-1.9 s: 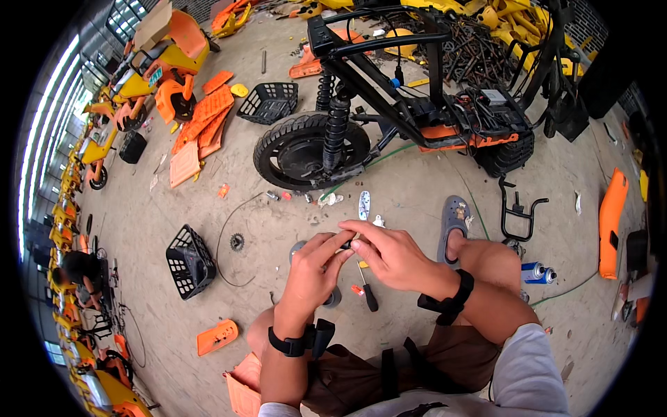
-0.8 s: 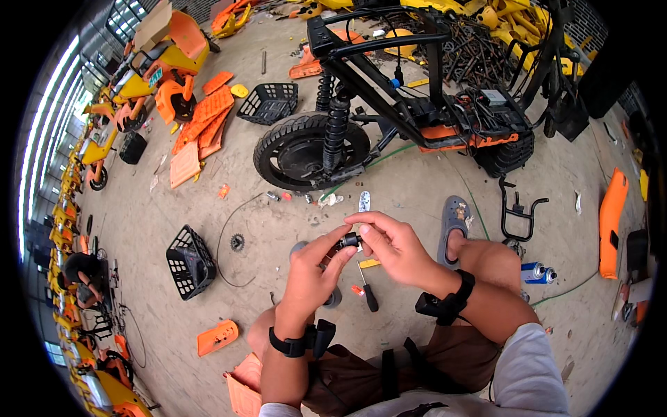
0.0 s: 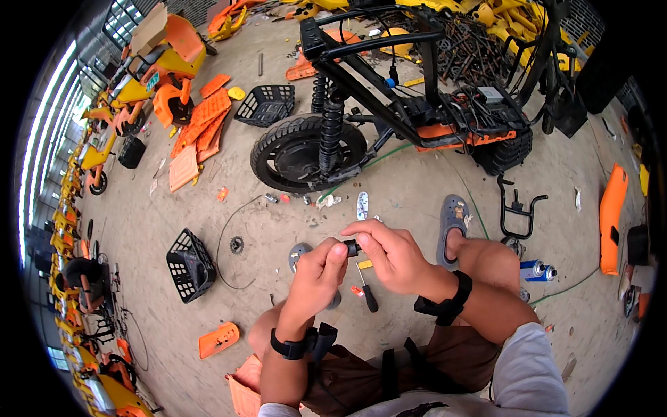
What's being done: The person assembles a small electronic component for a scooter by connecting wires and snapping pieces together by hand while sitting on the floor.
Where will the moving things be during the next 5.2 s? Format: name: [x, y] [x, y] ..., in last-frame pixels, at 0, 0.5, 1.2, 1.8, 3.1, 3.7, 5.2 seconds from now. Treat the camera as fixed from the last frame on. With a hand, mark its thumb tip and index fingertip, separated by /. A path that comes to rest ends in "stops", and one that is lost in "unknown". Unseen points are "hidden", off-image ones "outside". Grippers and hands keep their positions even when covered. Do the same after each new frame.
small black cylindrical socket: [350, 248] [352, 246] [348, 245] [342, 245] [360, 230] [364, 226] [357, 227]
small dark metal insert: hidden [363, 245] [360, 243] [358, 241] [371, 225] hidden [367, 222]
left hand: [341, 244]/[343, 268] [346, 245]/[342, 261] [342, 247]/[336, 264] [325, 235]/[335, 265] [343, 224]/[357, 240] [349, 220]/[365, 232] [338, 220]/[348, 249]
right hand: [363, 239]/[351, 234] [364, 226]/[350, 231] [360, 231]/[350, 230] [359, 249]/[349, 233] [374, 228]/[366, 219] [371, 216]/[362, 214] [369, 217]/[356, 217]

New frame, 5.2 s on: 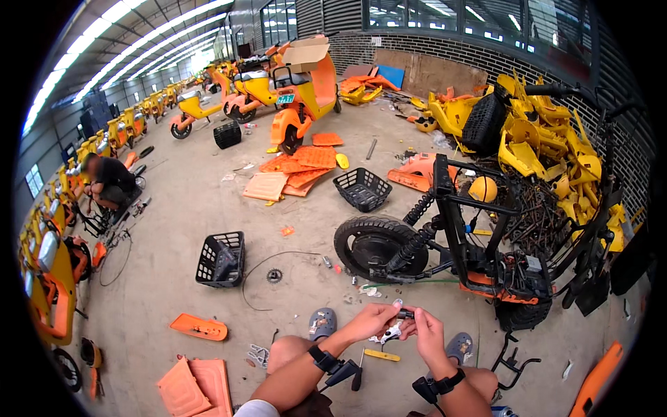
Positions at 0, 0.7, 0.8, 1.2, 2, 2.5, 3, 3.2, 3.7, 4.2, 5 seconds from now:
small black cylindrical socket: [403, 314] [399, 311] [397, 310] [393, 316] [393, 319] [395, 316] [395, 319] [396, 319] [392, 321] [391, 321] [389, 326]
left hand: [396, 303]/[389, 326] [398, 298]/[389, 321] [398, 296]/[393, 315] [390, 304]/[390, 321] [389, 309]/[396, 323] [393, 309]/[397, 319] [389, 307]/[396, 326] [391, 308]/[398, 326] [390, 312]/[398, 316] [391, 315]/[396, 324] [390, 314]/[390, 333]
right hand: [415, 312]/[405, 308] [407, 321]/[407, 310] [407, 318]/[407, 308] [403, 317]/[404, 305] [405, 319]/[405, 310] [407, 316]/[407, 307] [409, 316]/[409, 307] [410, 315]/[410, 306] [405, 316]/[404, 308] [399, 321]/[399, 312] [399, 319]/[397, 313]

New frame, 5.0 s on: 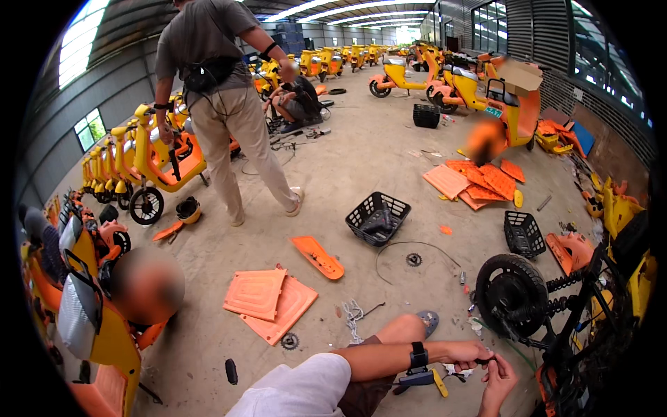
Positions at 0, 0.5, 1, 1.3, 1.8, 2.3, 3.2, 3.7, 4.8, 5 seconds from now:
small black cylindrical socket: [483, 361] [482, 364] [481, 368] [480, 370] [480, 366] [479, 362] [326, 273] [254, 217] [362, 335] [378, 343]
small dark metal insert: hidden hidden hidden hidden hidden hidden [487, 355] [459, 363] hidden hidden
left hand: [493, 351]/[480, 366] [495, 356]/[481, 367] [494, 341]/[485, 358] [490, 357]/[480, 373] [489, 359]/[483, 371] [484, 360]/[480, 367] [407, 262]/[395, 246] [257, 220]/[247, 212] [366, 341]/[373, 326] [424, 357]/[423, 366]

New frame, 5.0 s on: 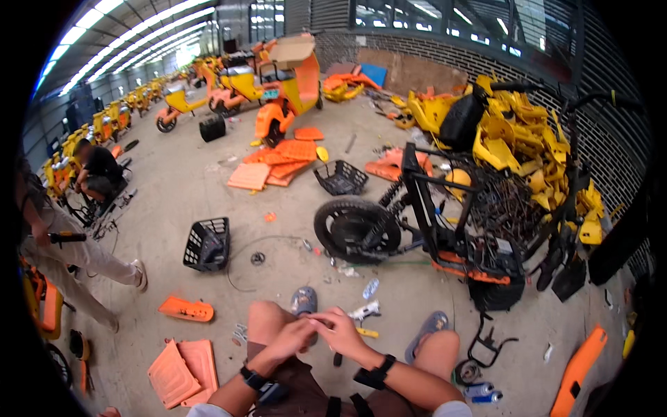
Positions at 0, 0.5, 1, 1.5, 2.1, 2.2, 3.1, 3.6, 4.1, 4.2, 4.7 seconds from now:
small black cylindrical socket: [266, 336] [308, 327] [345, 316] [340, 325] [334, 326] [337, 328] [330, 319] [334, 320] [334, 322] [333, 324] [331, 328]
left hand: [314, 322]/[322, 329] [336, 313]/[340, 320] [345, 307]/[349, 315] [341, 313]/[345, 320] [336, 316]/[342, 324] [338, 317]/[343, 325] [332, 311]/[336, 318] [336, 310]/[338, 321] [336, 311]/[335, 325] [335, 312]/[335, 327] [335, 315]/[330, 333]
right hand: [316, 324]/[313, 313] [343, 315]/[337, 313] [355, 311]/[352, 307] [352, 319]/[351, 309] [344, 323]/[343, 313] [344, 323]/[344, 314] [338, 325]/[339, 316] [343, 325]/[344, 315] [342, 329]/[342, 319] [341, 331]/[341, 321] [341, 335]/[339, 325]

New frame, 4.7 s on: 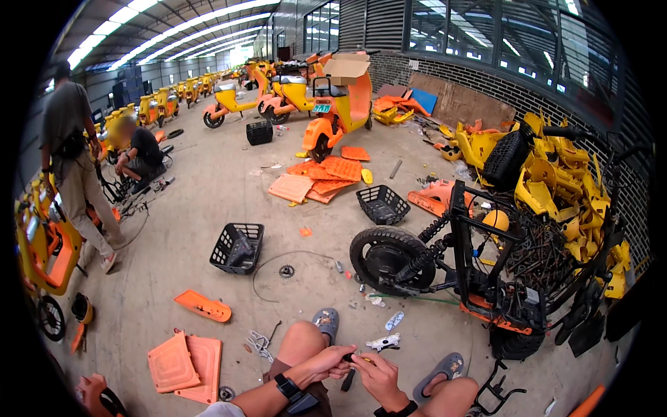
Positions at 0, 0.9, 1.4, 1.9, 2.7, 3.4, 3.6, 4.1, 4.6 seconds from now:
left hand: [354, 345]/[346, 362] [354, 347]/[348, 362] [359, 348]/[356, 362] [363, 347]/[363, 356] [360, 339]/[359, 353] stops
right hand: [357, 366]/[356, 356] [360, 367]/[357, 357] [361, 364]/[364, 356] [368, 353]/[370, 350] [365, 356]/[368, 350] [361, 357]/[364, 350] [360, 356]/[361, 349] [359, 354]/[362, 348] [364, 352]/[367, 349]

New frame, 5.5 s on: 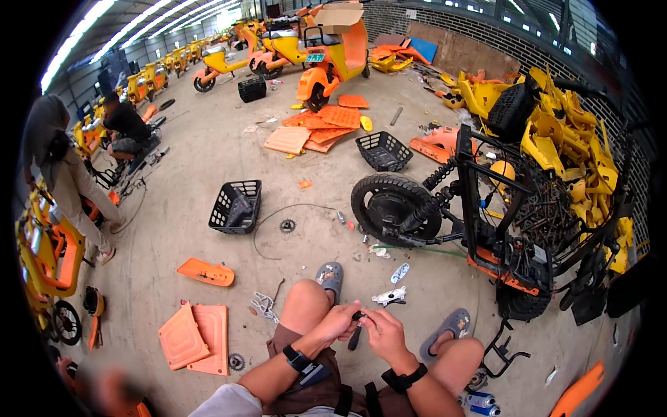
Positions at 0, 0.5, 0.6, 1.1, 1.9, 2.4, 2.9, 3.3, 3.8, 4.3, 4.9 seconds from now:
small black cylindrical socket: [356, 316] [368, 309] [367, 310] hidden hidden [421, 269] [414, 279] [406, 269] [407, 270] [402, 266] [414, 273]
left hand: [358, 300]/[358, 320] [368, 297]/[372, 312] [366, 299]/[370, 313] [379, 303]/[381, 309] [440, 276]/[440, 270] [423, 275]/[420, 265] [412, 286]/[412, 273] [409, 277]/[407, 266] [409, 278]/[409, 265] [414, 264]/[413, 264] [413, 259]/[413, 264]
right hand: [365, 319]/[366, 310] [374, 311]/[372, 306] [374, 311]/[372, 305] [384, 300]/[378, 299] [452, 264]/[438, 264] [439, 256]/[417, 256] [430, 260]/[407, 259] [424, 264]/[405, 267] [418, 271]/[411, 273] [414, 272]/[413, 265] [426, 266]/[414, 275]

